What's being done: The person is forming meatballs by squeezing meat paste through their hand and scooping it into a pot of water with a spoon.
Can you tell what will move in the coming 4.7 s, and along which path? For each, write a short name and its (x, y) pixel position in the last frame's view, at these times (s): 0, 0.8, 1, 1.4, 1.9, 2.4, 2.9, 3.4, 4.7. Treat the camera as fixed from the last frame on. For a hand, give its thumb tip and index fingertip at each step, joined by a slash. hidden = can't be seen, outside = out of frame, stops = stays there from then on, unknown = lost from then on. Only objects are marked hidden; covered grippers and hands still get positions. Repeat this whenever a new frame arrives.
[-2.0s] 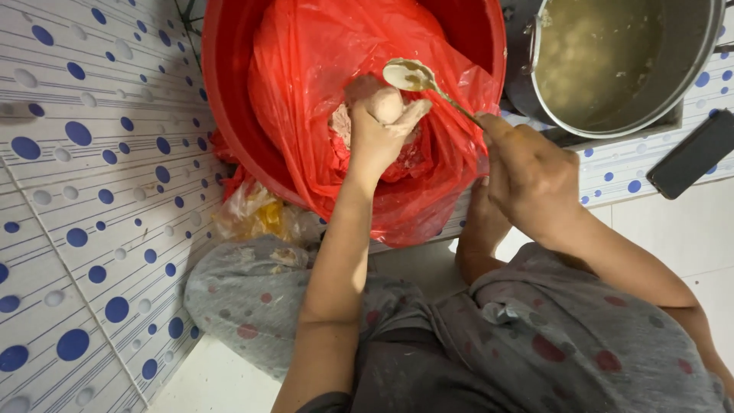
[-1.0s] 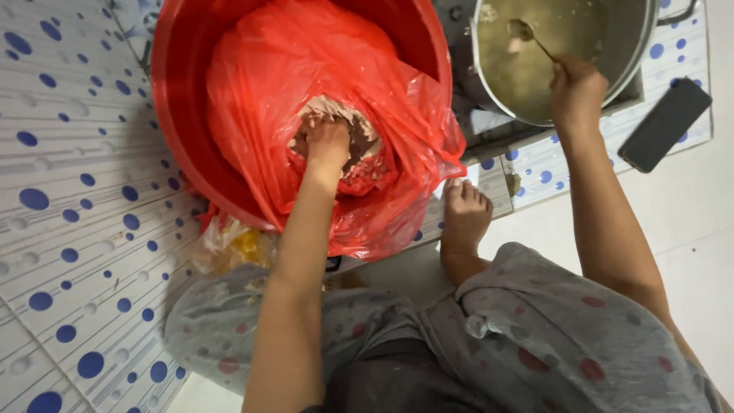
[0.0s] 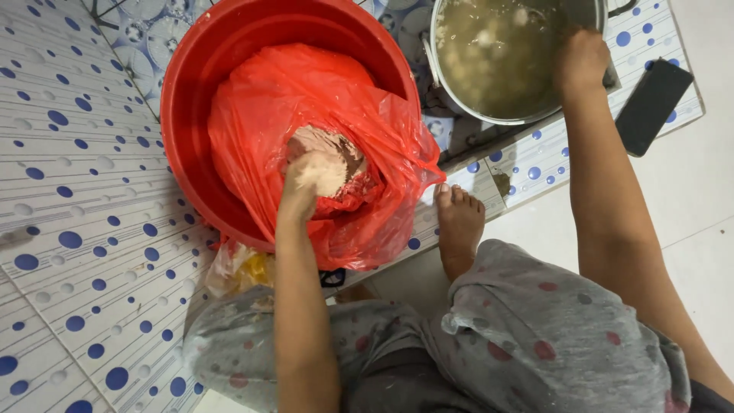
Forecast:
gold metal spoon: (497, 73) (511, 58) (504, 62) (508, 56) (507, 56) (505, 58) (467, 66) (319, 165) (518, 27)
pale pink meat paste: (327, 163) (310, 175) (307, 178) (309, 179) (307, 183) (305, 184) (296, 186) (303, 184) (332, 160)
left hand: (318, 184)/(323, 154) (288, 162)/(296, 148) (301, 164)/(302, 157) (327, 174)/(312, 168) (330, 174)/(316, 171) (328, 175)/(312, 155) (321, 168)/(316, 164) (338, 167)/(330, 183) (324, 179)/(331, 162)
right hand: (569, 41)/(565, 29) (550, 89)/(543, 79) (546, 97)/(534, 82) (549, 90)/(539, 80) (547, 88)/(539, 81) (544, 90)/(536, 83) (508, 102)/(502, 95) (381, 186)/(365, 179) (543, 59)/(536, 51)

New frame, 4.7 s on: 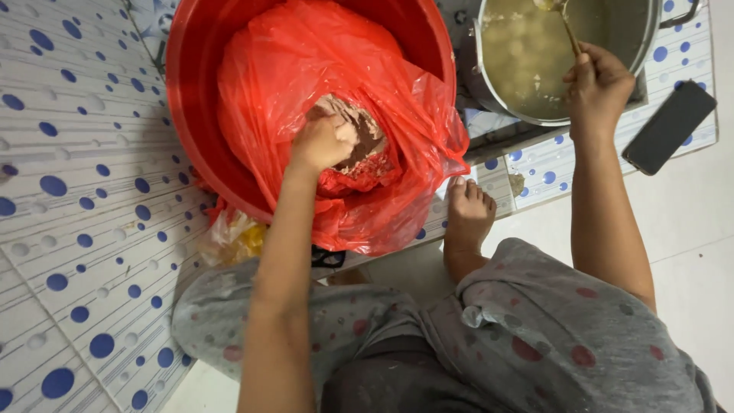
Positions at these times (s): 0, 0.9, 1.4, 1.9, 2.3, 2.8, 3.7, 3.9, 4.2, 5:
gold metal spoon: (564, 18) (500, 44) (498, 47) (499, 46) (500, 46) (481, 49) (356, 141) (383, 140) (538, 51) (541, 30)
pale pink meat paste: (346, 131) (323, 143) (322, 145) (323, 146) (322, 147) (311, 147) (322, 137) (330, 131) (347, 130) (338, 135)
raw meatball: hidden hidden (318, 137) (317, 142) hidden hidden (343, 135) (358, 133) (519, 36) hidden
left hand: (335, 149)/(344, 132) (320, 124)/(327, 129) (350, 140)/(332, 128) (349, 137)/(335, 138) (347, 131)/(335, 113) (306, 127)/(326, 133) (345, 136)/(344, 140) (339, 131)/(341, 127) (336, 134)/(337, 124) (330, 138)/(331, 118)
right hand: (583, 56)/(577, 46) (533, 89)/(526, 81) (530, 88)/(522, 81) (532, 87)/(525, 81) (533, 88)/(525, 82) (519, 100)/(511, 90) (411, 166)/(396, 160) (433, 162)/(424, 155) (565, 90)/(556, 87) (564, 73)/(555, 64)

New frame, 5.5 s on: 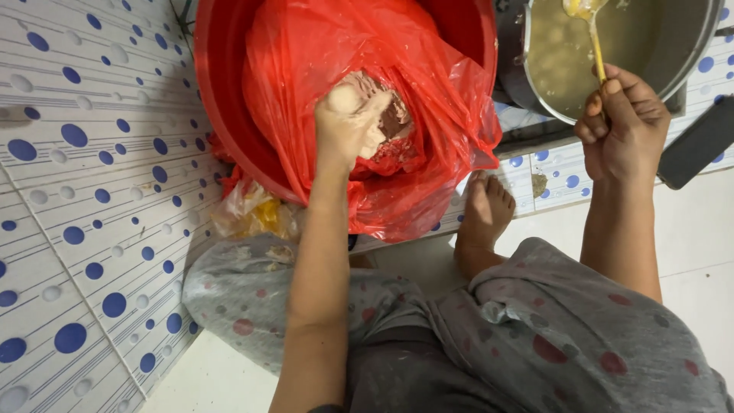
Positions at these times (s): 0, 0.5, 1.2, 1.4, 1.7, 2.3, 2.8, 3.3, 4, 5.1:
gold metal spoon: (593, 25) (592, 28) (593, 28) (587, 28) (489, 65) (404, 110) (561, 60) (586, 28) (419, 136) (479, 105)
raw meatball: (343, 100) (368, 104) (371, 109) (368, 102) (372, 104) (377, 107) (539, 37) hidden hidden hidden
left hand: (385, 97)/(366, 100) (399, 110)/(387, 93) (402, 112)/(386, 103) (413, 110)/(386, 105) (407, 111)/(394, 85) (395, 110)/(391, 111) (380, 111)/(378, 114) (391, 99)/(363, 114) (404, 99)/(395, 92) (411, 106)/(385, 113)
right hand: (614, 80)/(604, 68) (615, 81)/(602, 72) (616, 83)/(603, 73) (611, 84)/(599, 74) (537, 117)/(529, 96) (457, 148)/(445, 136) (590, 101)/(584, 93) (590, 83)/(597, 66) (464, 154)/(453, 147) (521, 137)/(510, 126)

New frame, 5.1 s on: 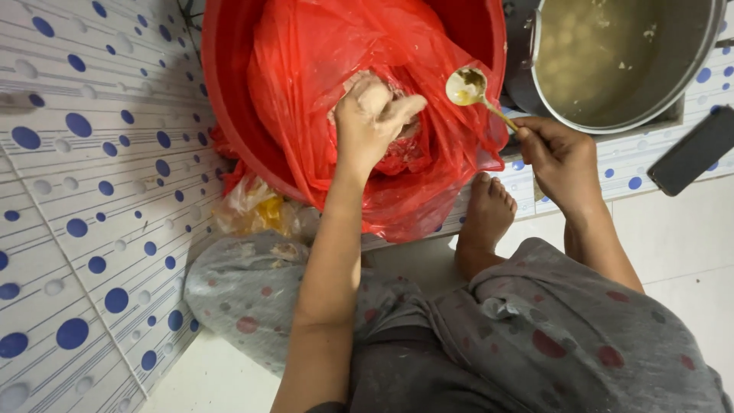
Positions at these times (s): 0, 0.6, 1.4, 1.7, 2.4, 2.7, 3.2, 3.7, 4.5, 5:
gold metal spoon: (484, 102) (487, 97) (421, 95) (421, 119) (591, 49) (475, 92) (427, 138) (464, 112) (490, 91) (487, 94)
raw meatball: (374, 99) (380, 103) (376, 104) (396, 115) hidden hidden hidden hidden hidden hidden
raw meatball: hidden hidden hidden hidden hidden hidden hidden (362, 102) (384, 104) (382, 105)
left hand: (417, 102)/(391, 108) (407, 112)/(391, 103) (415, 103)/(402, 115) (395, 112)/(394, 115) (393, 107)/(380, 121) (407, 95)/(384, 104) (432, 112)/(422, 107) (390, 95)/(378, 101) (414, 108)/(398, 103) (411, 106)/(398, 103)
right hand: (525, 135)/(514, 124) (527, 130)/(519, 122) (475, 133)/(461, 119) (464, 144)/(452, 140) (603, 87)/(593, 82) (512, 123)/(515, 129) (467, 146)/(459, 146) (508, 142)/(498, 133) (532, 125)/(521, 119) (530, 127)/(519, 119)

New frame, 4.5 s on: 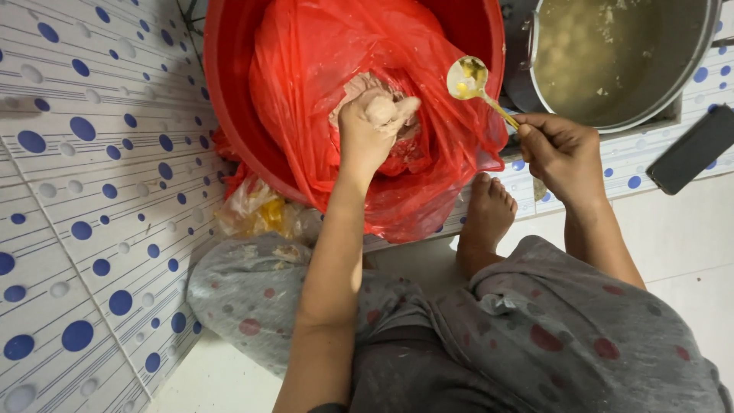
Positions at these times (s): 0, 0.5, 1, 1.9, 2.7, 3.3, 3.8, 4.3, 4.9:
gold metal spoon: (483, 95) (480, 97) (480, 99) (423, 95) (547, 68) (468, 106) (418, 139) (485, 91) (490, 83)
raw meatball: (380, 109) (377, 110) (380, 111) (385, 114) (524, 48) hidden hidden hidden hidden
left hand: (409, 113)/(393, 108) (406, 111)/(393, 109) (414, 111)/(402, 90) (428, 117)/(405, 123) (386, 121)/(383, 126) (398, 103)/(377, 111) (402, 109)/(406, 110) (405, 114)/(392, 122) (411, 121)/(405, 105)
right hand: (525, 127)/(515, 121) (523, 129)/(513, 122) (522, 130)/(511, 124) (483, 135)/(469, 122) (572, 106)/(567, 103) (511, 134)/(503, 135) (460, 144)/(452, 145) (529, 122)/(519, 114) (532, 116)/(523, 108)

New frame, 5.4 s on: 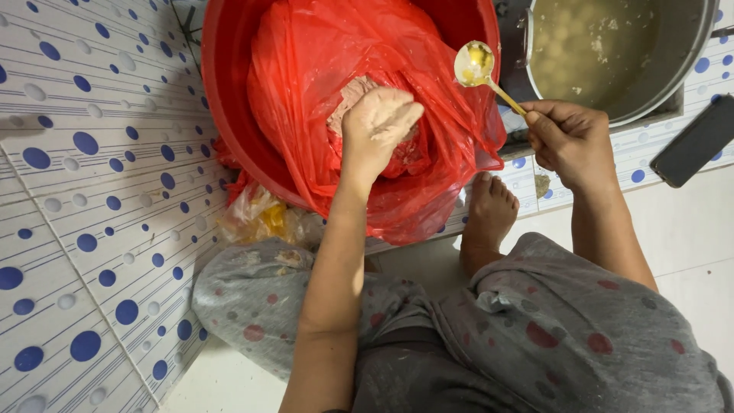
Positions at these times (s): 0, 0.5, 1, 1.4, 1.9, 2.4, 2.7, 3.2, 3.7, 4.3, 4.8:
gold metal spoon: (490, 83) (488, 82) (425, 96) (419, 120) (583, 43) (479, 81) (425, 128) (408, 128) (531, 75) (587, 66) (619, 63)
raw meatball: (385, 115) (385, 115) (385, 115) (393, 117) (565, 26) hidden hidden hidden hidden hidden hidden
left hand: (417, 113)/(406, 100) (396, 108)/(401, 117) (418, 118)/(402, 115) (402, 118)/(401, 121) (383, 126)/(382, 128) (403, 105)/(385, 118) (389, 117)/(370, 97) (369, 76)/(377, 77) (385, 125)/(387, 94) (425, 113)/(428, 105) (409, 128)/(391, 104)
right hand: (532, 114)/(523, 106) (533, 116)/(522, 108) (479, 134)/(469, 120) (465, 148)/(451, 142) (604, 87)/(599, 77) (517, 119)/(509, 121) (469, 156)/(457, 146) (460, 151)/(445, 133) (567, 125)/(563, 102) (617, 119)/(617, 103) (644, 118)/(644, 103)

